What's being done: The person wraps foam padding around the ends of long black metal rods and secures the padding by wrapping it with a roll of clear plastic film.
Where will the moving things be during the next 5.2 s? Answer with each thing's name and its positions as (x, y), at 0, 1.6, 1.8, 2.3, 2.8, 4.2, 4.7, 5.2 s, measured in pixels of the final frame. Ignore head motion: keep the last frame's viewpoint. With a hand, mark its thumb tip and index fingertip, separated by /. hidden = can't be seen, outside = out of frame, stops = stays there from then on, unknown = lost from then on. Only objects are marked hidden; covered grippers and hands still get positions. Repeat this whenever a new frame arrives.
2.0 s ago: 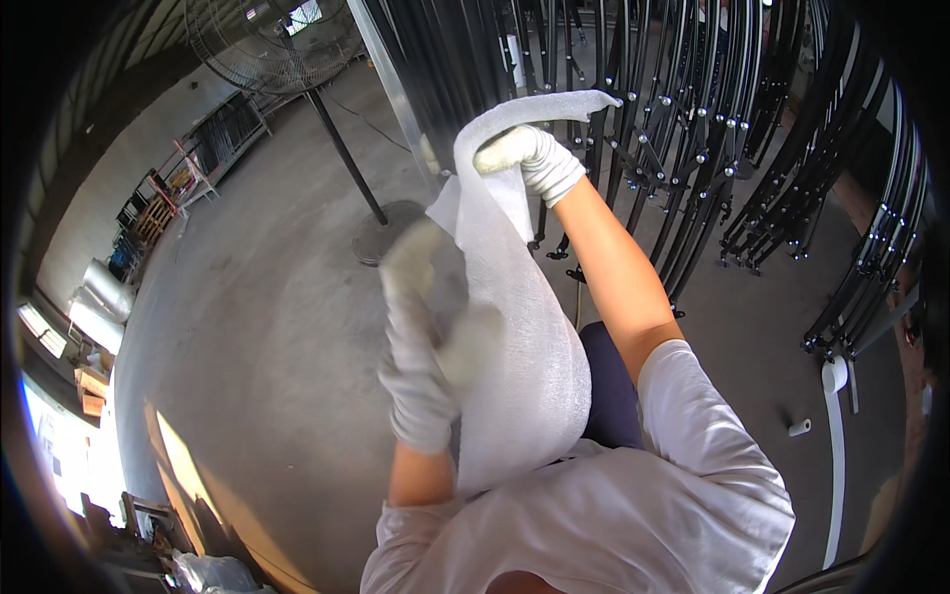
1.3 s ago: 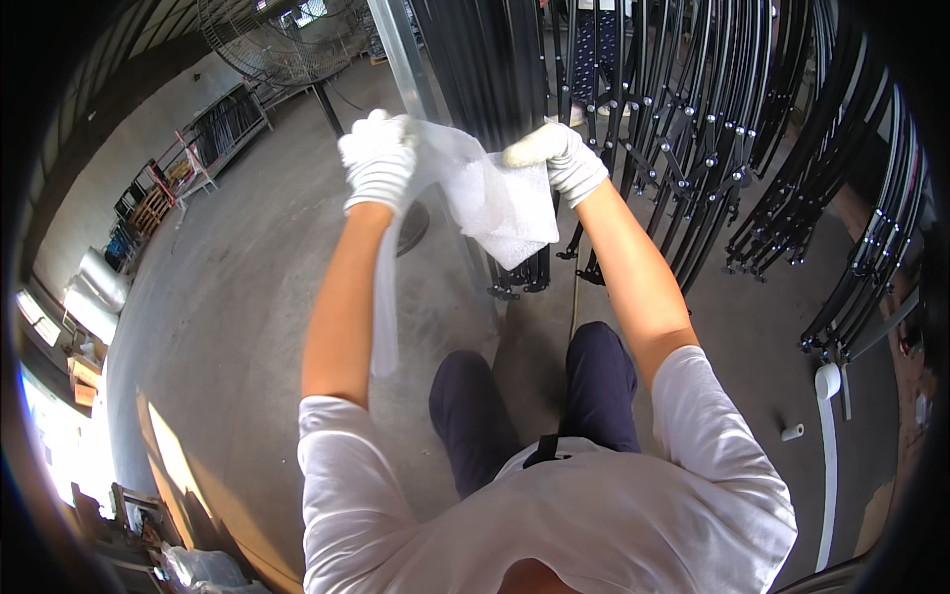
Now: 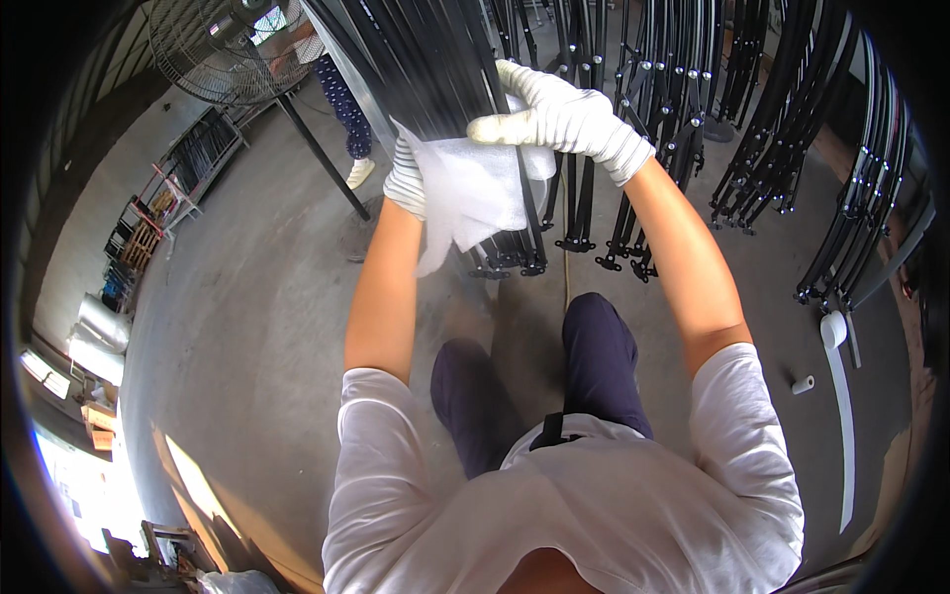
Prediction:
white foam padding sheet: (472, 190) (497, 181) (496, 180) (417, 146) (408, 165) (425, 184) (436, 155) (493, 141)
bundle of long black metal rods: (430, 74) (443, 8) (441, 4) (358, 47) (353, 40) (394, 44) (398, 31) (436, 5)
left hand: (429, 97)/(453, 81) (484, 112)/(454, 82) (485, 117)/(456, 87) (387, 97)/(379, 95) (374, 102)/(347, 105) (414, 101)/(403, 108) (402, 116)/(408, 96) (461, 144)/(400, 91)
right hand: (474, 139)/(486, 85) (528, 128)/(537, 117) (533, 133)/(514, 118) (471, 164)/(476, 137) (443, 231)/(460, 210) (345, 227)/(348, 219) (352, 208)/(375, 206) (428, 171)/(407, 151)

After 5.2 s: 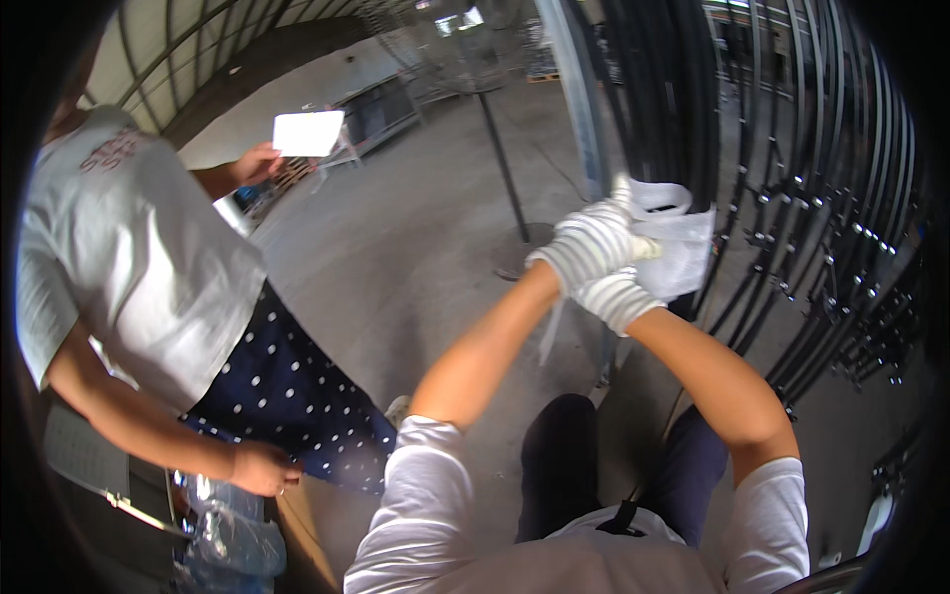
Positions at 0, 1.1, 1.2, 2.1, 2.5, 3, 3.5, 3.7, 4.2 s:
white foam padding sheet: (668, 249) (621, 284) (618, 286) (647, 275) (670, 276) (663, 272) (666, 284) (651, 297) (631, 311)
bundle of long black metal rods: (661, 104) (620, 60) (613, 62) (636, 116) (651, 70) (633, 62) (629, 68) (626, 99) (633, 118)
left hand: (652, 253)/(605, 174) (614, 251)/(590, 196) (610, 255)/(584, 199) (628, 268)/(608, 249) (654, 268)/(626, 241) (643, 268)/(618, 240) (641, 274)/(619, 244) (624, 293)/(607, 252) (559, 338)/(549, 323)
right hand: (595, 250)/(582, 224) (629, 218)/(624, 209) (631, 221)/(628, 212) (666, 216)/(649, 196) (694, 221)/(656, 200) (691, 226)/(614, 168) (689, 234)/(619, 200) (662, 232)/(600, 193) (657, 219)/(629, 220)

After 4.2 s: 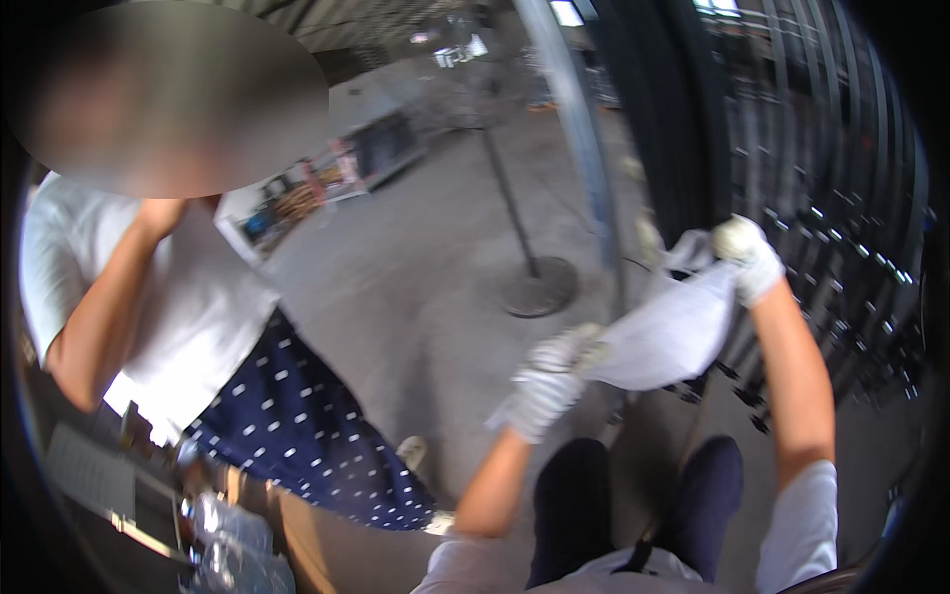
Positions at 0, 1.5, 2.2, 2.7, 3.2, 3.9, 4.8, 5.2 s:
white foam padding sheet: (675, 324) (700, 314) (719, 319) (701, 297) (699, 302) (677, 322) (684, 307) (687, 304)
bundle of long black metal rods: (675, 126) (700, 175) (709, 204) (702, 206) (676, 131) (616, 82) (646, 41) (659, 46)
left hand: (603, 349)/(594, 335) (666, 329)/(664, 303) (692, 353)/(692, 340) (666, 295)/(669, 288) (664, 268)/(670, 250) (635, 286)/(660, 261) (648, 288)/(680, 279) (647, 284)/(677, 276)
right hand: (702, 229)/(675, 231) (737, 224)/(673, 212) (768, 230)/(696, 219) (735, 220)/(672, 193) (712, 226)/(701, 213) (699, 269)/(733, 196) (724, 346)/(710, 309) (720, 360)/(715, 338)

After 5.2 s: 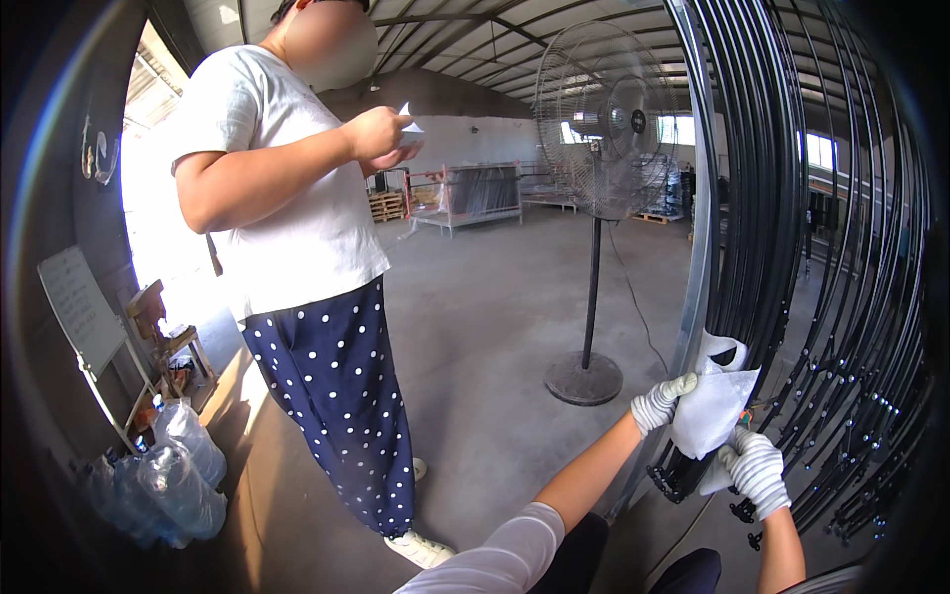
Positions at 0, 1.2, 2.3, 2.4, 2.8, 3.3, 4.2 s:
white foam padding sheet: (712, 404) (713, 383) (704, 387) (704, 389) (710, 392) (707, 393) (673, 355)
bundle of long black metal rods: (754, 193) (724, 199) (720, 268) (721, 269) (731, 278) (726, 267) (677, 212)
left hand: (687, 378)/(709, 381) (728, 388)/(687, 327) (696, 403)/(696, 373) (686, 398)/(690, 372) (654, 459)/(685, 381) (663, 431)/(675, 402) (657, 387)/(658, 371)
right hand: (726, 455)/(727, 436) (706, 499)/(714, 477) (658, 436)/(668, 438) (660, 429)/(667, 436) (670, 426)/(670, 434) (666, 429)/(669, 435) (679, 427)/(713, 403)

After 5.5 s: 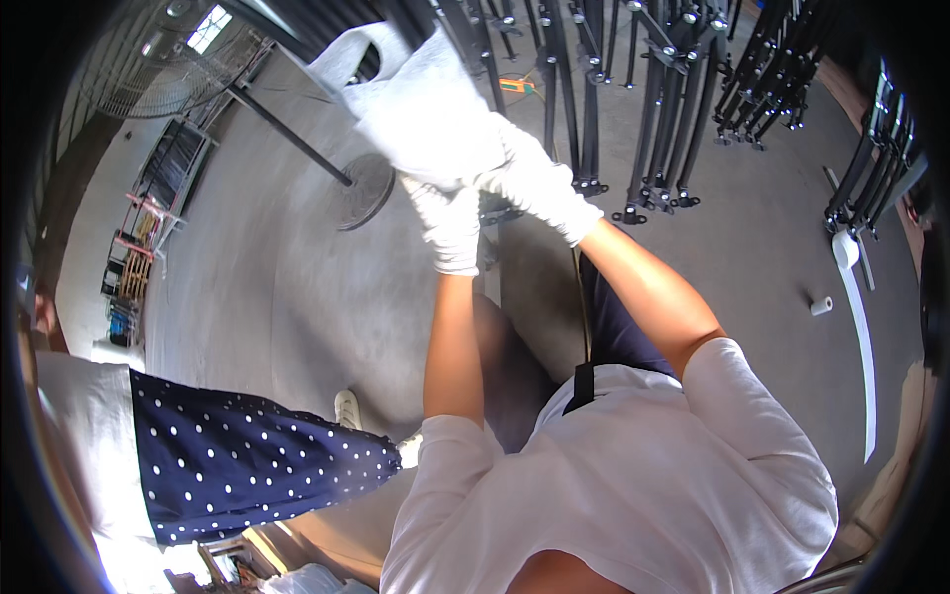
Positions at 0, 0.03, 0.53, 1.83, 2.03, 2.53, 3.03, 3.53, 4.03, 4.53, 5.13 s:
white foam padding sheet: (423, 111) (427, 107) (442, 110) (452, 90) (504, 81) (454, 109) (459, 110) (465, 110) (425, 120) (398, 134) (391, 126)
roll of clear plastic film: (821, 306) (821, 306) (821, 306) (821, 306) (821, 306) (821, 306) (823, 301) (772, 304) (703, 366) (461, 39) (408, 58)
bundle of long black metal rods: (349, 21) (353, 11) outside outside outside (400, 30) (366, 14) outside outside (326, 6) outside
left hand: (473, 172)/(408, 151) (472, 171)/(406, 152) (442, 158)/(416, 150) (423, 185)/(405, 164) (447, 177)/(445, 155) (405, 153)/(398, 141) (510, 89)/(492, 85) (455, 127)/(444, 116) (432, 158)/(420, 137) (418, 199)/(409, 189) (400, 147)/(383, 156)
right hand: (473, 172)/(476, 135) (475, 171)/(480, 136) (478, 196)/(477, 131) (462, 176)/(456, 124) (460, 172)/(472, 112) (797, 323)/(798, 309) (820, 302)/(832, 295) (775, 315)/(765, 309) (739, 357)/(674, 357) (443, 74)/(466, 12) (464, 100)/(453, 97)

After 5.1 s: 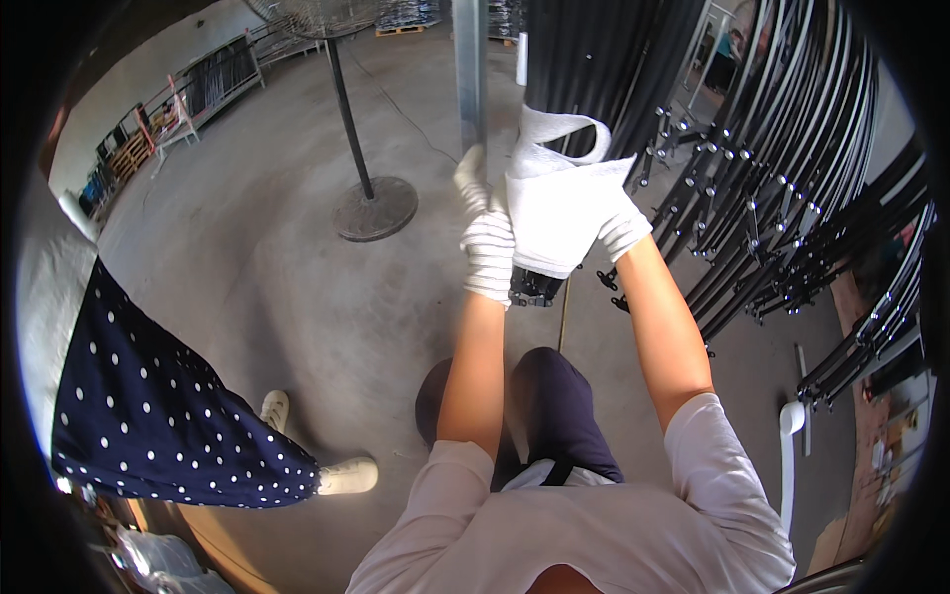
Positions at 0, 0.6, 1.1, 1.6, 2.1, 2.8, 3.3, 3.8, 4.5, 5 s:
roll of clear plastic film: (551, 137) (500, 125) (500, 124) (490, 122) (509, 136) (523, 112) (489, 144) (492, 134) stops
left hand: (481, 205)/(462, 205) (491, 141)/(484, 138) (481, 137)/(485, 136) (471, 135)/(478, 136) (491, 133)/(494, 137) (501, 137)/(487, 135) (474, 164)/(471, 161) (458, 149)/(458, 138) (485, 138)/(492, 136) (475, 145)/(478, 137)
right hand: (549, 190)/(540, 182) (551, 174)/(542, 165) (554, 178)/(547, 164) (551, 182)/(549, 166) (549, 176)/(547, 167) (542, 155)/(536, 145) (506, 158)/(499, 147) (524, 142)/(518, 128) (544, 123)/(541, 106) (571, 129)/(568, 109)

